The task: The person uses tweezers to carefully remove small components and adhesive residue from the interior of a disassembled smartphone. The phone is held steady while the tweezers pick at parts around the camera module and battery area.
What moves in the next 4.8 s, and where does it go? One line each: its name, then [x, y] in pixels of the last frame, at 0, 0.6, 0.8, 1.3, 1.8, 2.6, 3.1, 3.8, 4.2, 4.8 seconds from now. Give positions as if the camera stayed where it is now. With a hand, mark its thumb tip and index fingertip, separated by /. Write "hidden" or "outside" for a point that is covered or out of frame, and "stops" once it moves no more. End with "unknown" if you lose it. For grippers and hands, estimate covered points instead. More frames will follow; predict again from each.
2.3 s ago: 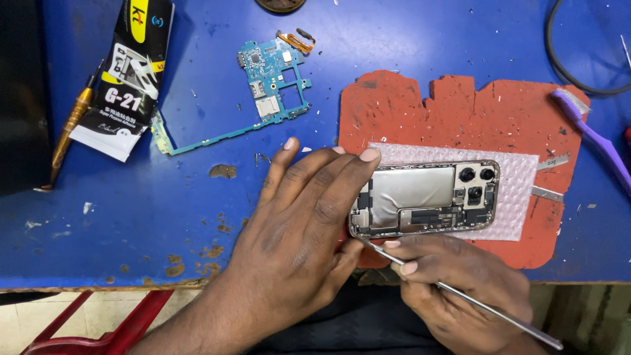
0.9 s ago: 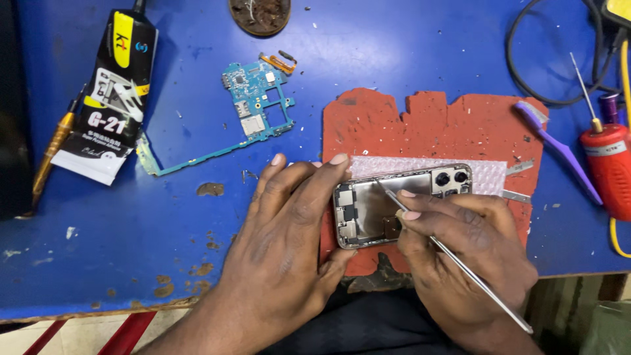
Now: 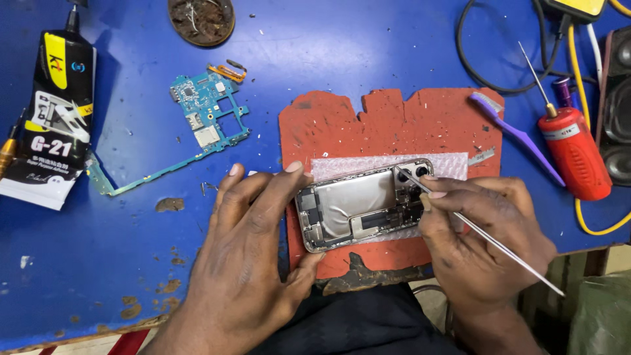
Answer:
opened smartphone: [367, 205] [366, 207] [368, 209] [374, 209] [381, 200] stops
long metal tweezers: [481, 233] [491, 226] [495, 228] [480, 233] [476, 227] [483, 226] [487, 230] [485, 228] [503, 225] [512, 234]
left hand: [314, 260]/[290, 172] [315, 260]/[290, 171] [318, 263]/[293, 172] [354, 255]/[350, 174] [354, 256]/[348, 167] [358, 253]/[348, 166] [358, 253]/[342, 166] [356, 253]/[342, 169] [355, 254]/[339, 171] [359, 250]/[341, 166]
right hand: [437, 199]/[443, 194] [442, 196]/[457, 190] [444, 196]/[459, 192] [430, 205]/[450, 200] [423, 200]/[448, 190] [428, 195]/[456, 186] [432, 199]/[456, 188] [429, 195]/[455, 184] [442, 186]/[474, 181] [451, 196]/[487, 191]

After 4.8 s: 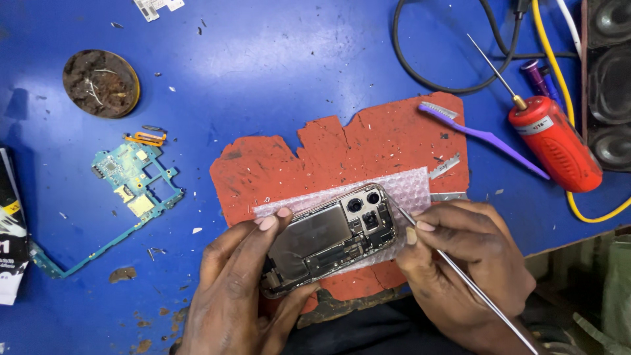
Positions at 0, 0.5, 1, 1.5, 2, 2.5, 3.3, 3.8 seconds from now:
long metal tweezers: [463, 275] [462, 288] [456, 290] [449, 287] [453, 289] [445, 285] [456, 291] [443, 291]
right hand: [401, 229]/[434, 226] [411, 249]/[434, 249] [403, 241]/[430, 238] [400, 233]/[422, 233] [408, 244]/[431, 240] [401, 234]/[425, 233] [409, 241]/[426, 233] [398, 238]/[421, 230]

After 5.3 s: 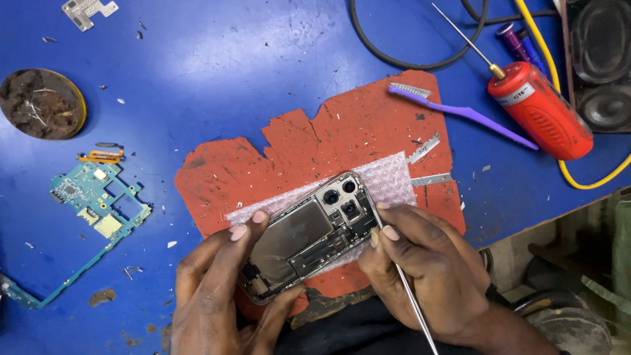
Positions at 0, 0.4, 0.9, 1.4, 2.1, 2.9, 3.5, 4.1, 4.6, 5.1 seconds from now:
long metal tweezers: [403, 278] [404, 277] [431, 282] [418, 280] [437, 266] [426, 283] [416, 281] [409, 279] [469, 275] [444, 275]
left hand: [303, 288]/[244, 232] [300, 290]/[241, 228] [304, 289]/[242, 224] [301, 288]/[245, 222] [299, 290]/[238, 228] [303, 287]/[256, 220] [302, 287]/[249, 224] [301, 290]/[243, 227] [302, 290]/[245, 227] [300, 288]/[250, 220]
right hand: [367, 234]/[396, 237] [364, 230]/[393, 231] [388, 234]/[399, 222] [375, 237]/[395, 226] [387, 224]/[393, 210] [386, 248]/[395, 226] [375, 244]/[406, 238] [370, 231]/[393, 228] [409, 231]/[447, 223] [389, 234]/[397, 217]

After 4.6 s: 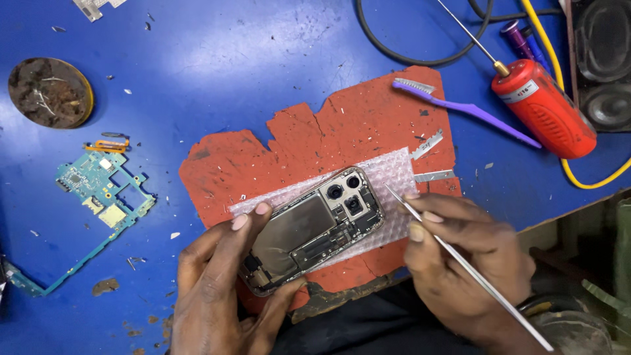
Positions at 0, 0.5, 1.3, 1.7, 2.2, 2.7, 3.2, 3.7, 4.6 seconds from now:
opened smartphone: [311, 232] [310, 231] [310, 230] [311, 231] [286, 227] [265, 244] [246, 247] [279, 242] [250, 305]
long metal tweezers: [469, 269] [444, 270] [448, 288] [477, 292] [526, 274] outside [400, 291] [494, 322] [333, 327]
left hand: [302, 284]/[244, 220] [300, 283]/[250, 213] [302, 278]/[242, 216] [305, 282]/[244, 217] [259, 271]/[226, 201] outside [216, 297]/[199, 266] [300, 312]/[203, 271] [240, 330]/[153, 268]
right hand: [410, 225]/[448, 217] [389, 229]/[397, 212] [400, 239]/[425, 240] [406, 246]/[432, 241] [449, 271]/[466, 261] [443, 339]/[445, 336] [362, 284]/[374, 284] [509, 331]/[436, 298] [295, 296]/[305, 301]

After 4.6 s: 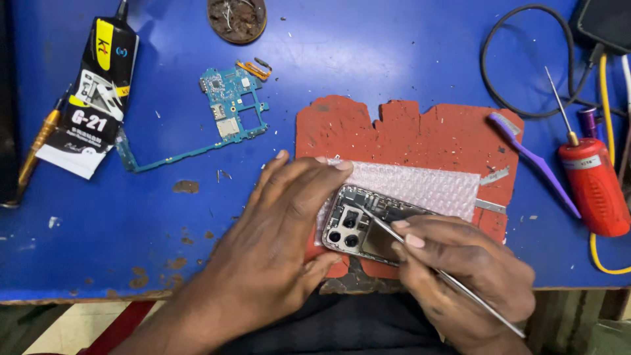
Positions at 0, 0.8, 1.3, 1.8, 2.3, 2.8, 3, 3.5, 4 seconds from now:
long metal tweezers: [441, 272] [415, 255] [421, 257] [416, 260] [417, 259] [421, 258] [417, 260] stops
left hand: [337, 261]/[342, 168] [341, 257]/[332, 150] [341, 256]/[333, 148] [343, 259]/[334, 151] stops
right hand: [400, 245]/[423, 244] [370, 222]/[390, 219] [375, 223]/[395, 222] [371, 226]/[389, 219] [372, 225]/[388, 218] [372, 224]/[390, 216] [372, 228]/[389, 223] [375, 225]/[395, 219] [370, 224]/[392, 218]

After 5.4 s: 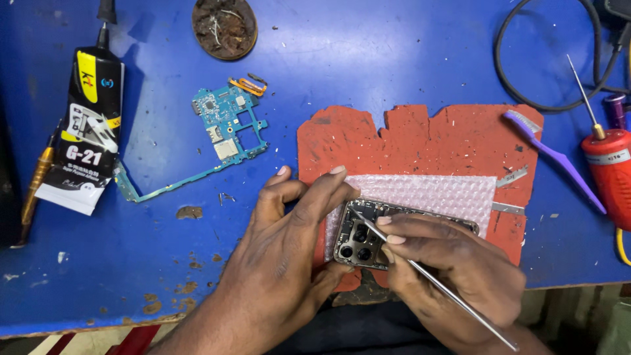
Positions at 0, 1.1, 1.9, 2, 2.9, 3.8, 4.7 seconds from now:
opened smartphone: [406, 241] [407, 241] [409, 240] [408, 241] [411, 238] [421, 233] [425, 233]
long metal tweezers: [433, 279] [435, 277] [436, 281] [433, 282] [467, 287] [559, 294] [602, 349]
left hand: [348, 278]/[335, 175] [350, 279]/[340, 175] [352, 278]/[337, 173] [351, 279]/[337, 174] [350, 277]/[345, 175] [353, 267]/[355, 170] [356, 267]/[359, 167]
right hand: [382, 240]/[402, 240] [383, 240]/[403, 234] [387, 240]/[408, 238] [384, 239]/[401, 237] [415, 240]/[440, 236] [510, 249]/[535, 245] [524, 296]/[538, 292]

